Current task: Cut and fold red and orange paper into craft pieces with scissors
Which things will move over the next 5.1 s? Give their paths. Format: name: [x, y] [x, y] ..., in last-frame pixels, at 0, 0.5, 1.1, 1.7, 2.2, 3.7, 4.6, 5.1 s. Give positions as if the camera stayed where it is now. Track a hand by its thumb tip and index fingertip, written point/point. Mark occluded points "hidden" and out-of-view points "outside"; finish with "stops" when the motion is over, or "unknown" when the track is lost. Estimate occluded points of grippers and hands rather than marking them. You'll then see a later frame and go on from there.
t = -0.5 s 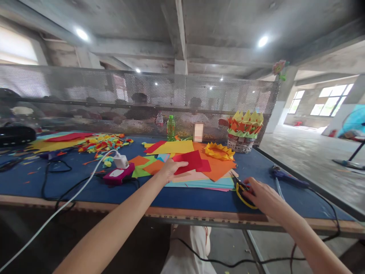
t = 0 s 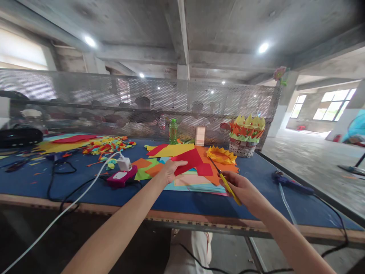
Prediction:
scissors with yellow and red handles: [225, 183] [201, 168] [201, 171] stops
stack of red paper sheets: [187, 161] [177, 154] [180, 153] [181, 154] [181, 154] [185, 158] [186, 162] [186, 162]
left hand: [189, 162]/[186, 160] [180, 154]/[180, 153] [183, 154]/[182, 152] [185, 155]/[183, 153] [185, 156]/[183, 153] [189, 159]/[187, 156] [191, 163]/[191, 159] [191, 163]/[191, 158]
right hand: [218, 182]/[219, 179] [195, 161]/[193, 167] [193, 165]/[197, 173] [193, 166]/[198, 175] [192, 167]/[197, 176] [194, 167]/[197, 175] [194, 167]/[202, 175] [194, 167]/[201, 175]

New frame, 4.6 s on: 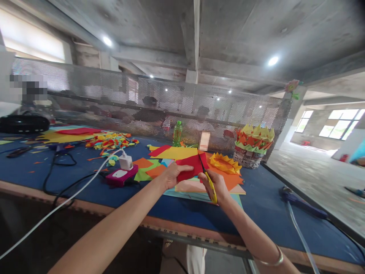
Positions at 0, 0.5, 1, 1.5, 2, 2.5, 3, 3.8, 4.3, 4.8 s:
scissors with yellow and red handles: [208, 180] [208, 180] [209, 181] [208, 181] [216, 178] [222, 177] [236, 173] [235, 173] [230, 174] [236, 172]
stack of red paper sheets: [190, 167] [190, 167] [190, 167] [190, 169] [188, 168] [201, 168] [220, 157] [218, 158] [212, 161] [220, 159]
narrow red paper strip: [204, 161] [204, 161] [205, 161] [206, 163] [204, 186] [204, 186] [196, 183] [187, 180] [168, 147] hidden
left hand: [195, 169]/[195, 164] [196, 169]/[195, 164] [196, 169]/[195, 166] [197, 171]/[197, 166] [196, 171]/[195, 165] [201, 179]/[202, 175] [209, 176]/[205, 172] [183, 171]/[181, 170] [172, 142]/[169, 141] unknown
right hand: [199, 173]/[206, 183] [199, 174]/[205, 183] [200, 173]/[205, 184] [200, 174]/[207, 183] [209, 167]/[210, 178] [212, 167]/[220, 178] [229, 161]/[233, 172] [227, 161]/[230, 174] [221, 163]/[226, 175] [227, 162]/[230, 175]

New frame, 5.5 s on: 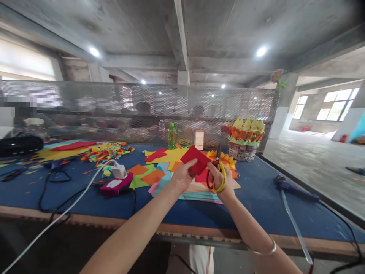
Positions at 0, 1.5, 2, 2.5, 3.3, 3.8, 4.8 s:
scissors with yellow and red handles: [217, 172] [216, 173] [223, 174] [226, 174] [218, 173] [215, 174] [213, 174]
stack of red paper sheets: [196, 160] [195, 161] [206, 167] [209, 171] [200, 163] [198, 163] [199, 168]
left hand: [197, 160]/[197, 158] [194, 155]/[195, 158] [202, 176]/[215, 163] [203, 180]/[219, 169] [189, 162]/[185, 143] [197, 159]/[198, 165] [196, 167]/[205, 156]
right hand: [208, 162]/[212, 169] [207, 163]/[212, 172] [222, 154]/[216, 171] [224, 154]/[212, 166] [207, 164]/[212, 176] [203, 166]/[210, 177] [203, 165]/[206, 172]

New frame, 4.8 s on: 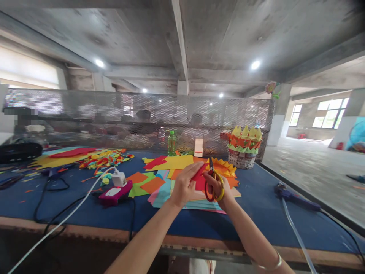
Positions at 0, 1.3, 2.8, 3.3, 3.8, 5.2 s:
scissors with yellow and red handles: [213, 182] [208, 186] [208, 190] stops
stack of red paper sheets: [200, 176] [182, 167] [184, 168] [184, 169] [184, 169] [190, 172]
left hand: [197, 175]/[206, 163] [181, 158]/[185, 158] [183, 162]/[186, 161] [183, 162]/[187, 160] [183, 161]/[187, 161] [190, 166]/[193, 164]
right hand: [204, 172]/[207, 179] [197, 181]/[202, 188] [196, 181]/[197, 191] [196, 182]/[199, 192] [196, 181]/[198, 192] [198, 180]/[203, 192]

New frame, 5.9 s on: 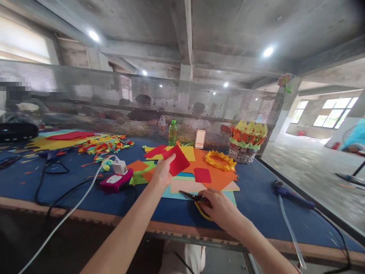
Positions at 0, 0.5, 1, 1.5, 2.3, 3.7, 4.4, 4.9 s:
stack of red paper sheets: [176, 160] [188, 158] [187, 164] [190, 167] [193, 169] [191, 169] [187, 167] [191, 172]
small red paper square: [202, 175] [202, 172] [209, 156] [211, 165] [206, 164] stops
left hand: [177, 153]/[178, 153] [191, 151]/[193, 151] [185, 158]/[191, 157] [194, 167]/[194, 165] [196, 164]/[193, 166] [194, 166]/[189, 163] [194, 162]/[190, 164] [198, 167]/[194, 167]
right hand: [205, 205]/[198, 198] [207, 172]/[207, 168] [212, 162]/[213, 164] [216, 171]/[215, 165] [206, 163]/[209, 167] [216, 173]/[215, 172] [211, 169]/[213, 173] [200, 165]/[205, 172]

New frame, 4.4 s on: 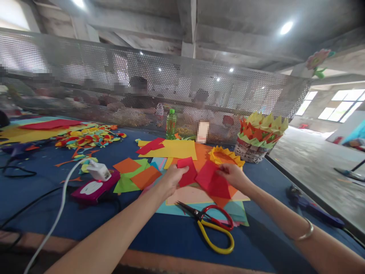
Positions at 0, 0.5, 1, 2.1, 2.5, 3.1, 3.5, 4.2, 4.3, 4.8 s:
stack of red paper sheets: [186, 172] [192, 179] [188, 176] [216, 182] [217, 179] [198, 174] [200, 176] [201, 176] [202, 174] [220, 174]
left hand: [196, 167]/[191, 167] [201, 174]/[195, 172] [197, 171]/[191, 172] [202, 174]/[197, 179] [199, 173]/[195, 170] [197, 176]/[197, 168] [196, 182]/[198, 172] [196, 179]/[199, 172] [196, 178]/[199, 171] [192, 172]/[194, 167]
right hand: [215, 173]/[217, 177] [203, 169]/[208, 177] [219, 177]/[222, 175] [217, 181]/[224, 174] [216, 179]/[216, 172] [206, 178]/[202, 163] [207, 184]/[208, 168] [209, 181]/[204, 170] [210, 180]/[205, 171] [228, 172]/[224, 167]

